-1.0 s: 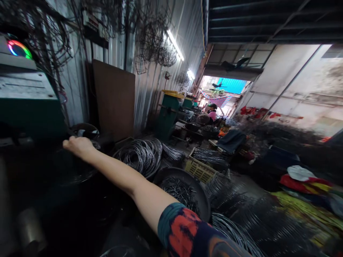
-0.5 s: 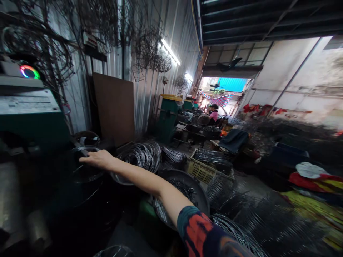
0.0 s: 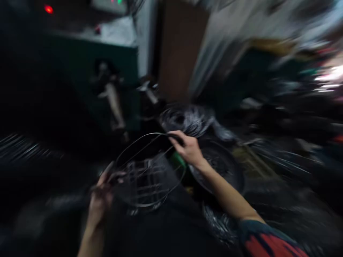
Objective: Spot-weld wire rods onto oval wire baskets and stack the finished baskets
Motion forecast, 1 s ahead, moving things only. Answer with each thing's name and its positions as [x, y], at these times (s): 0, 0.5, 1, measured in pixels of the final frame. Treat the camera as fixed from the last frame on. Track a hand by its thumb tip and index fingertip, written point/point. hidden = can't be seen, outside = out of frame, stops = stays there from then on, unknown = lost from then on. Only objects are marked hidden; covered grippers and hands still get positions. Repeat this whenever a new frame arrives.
oval wire basket: [141, 184] [136, 188] [139, 186]
oval wire ring: [150, 170] [138, 191] [140, 188]
right hand: [170, 141]/[166, 138] [159, 172]/[157, 168] [162, 174]/[159, 169]

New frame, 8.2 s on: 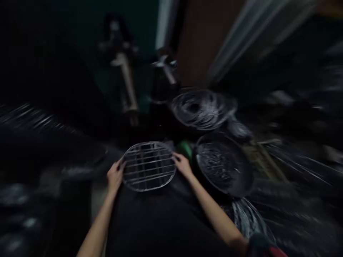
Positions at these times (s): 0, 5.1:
left hand: [130, 156]/[128, 152] [144, 167]/[139, 143]
right hand: [171, 157]/[169, 154] [208, 163]/[206, 158]

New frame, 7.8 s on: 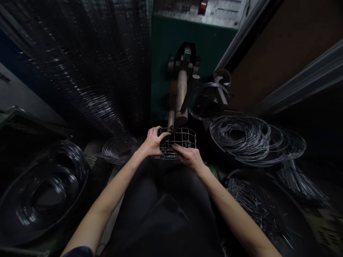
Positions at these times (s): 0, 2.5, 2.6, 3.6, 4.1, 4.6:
oval wire basket: [177, 143] [181, 151] [181, 151] [179, 147] stops
left hand: [164, 153]/[169, 134] [207, 157]/[206, 148] [197, 158]/[197, 147] [172, 157]/[170, 139] [172, 153]/[169, 135] [170, 152]/[169, 131]
right hand: [177, 152]/[172, 147] [191, 169]/[188, 162] [188, 167]/[185, 162] [177, 156]/[172, 151] [175, 151]/[171, 147] [177, 151]/[170, 146]

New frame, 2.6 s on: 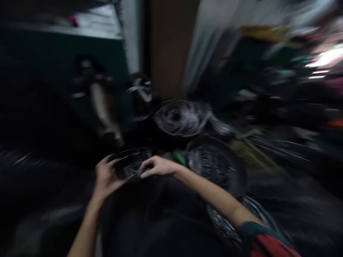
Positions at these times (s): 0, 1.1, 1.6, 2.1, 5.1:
left hand: [150, 160]/[145, 151] [127, 175]/[116, 159] [125, 171]/[113, 155] [122, 171]/[109, 152] unknown
right hand: [139, 178]/[137, 173] [130, 171]/[124, 169] [127, 167]/[122, 165] [129, 166]/[120, 165] [192, 166]/[193, 165]

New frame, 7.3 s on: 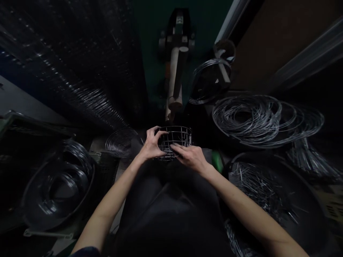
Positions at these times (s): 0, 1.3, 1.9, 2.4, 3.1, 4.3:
oval wire basket: [174, 143] [171, 135] [170, 134] [168, 128] hidden [170, 135]
left hand: [165, 152]/[167, 133] [163, 142]/[166, 124] [164, 136]/[164, 119] [163, 128]/[163, 111] unknown
right hand: [175, 153]/[170, 146] [173, 142]/[169, 137] [174, 136]/[168, 131] [177, 124]/[176, 124] [206, 163]/[202, 164] [176, 143]/[170, 138]

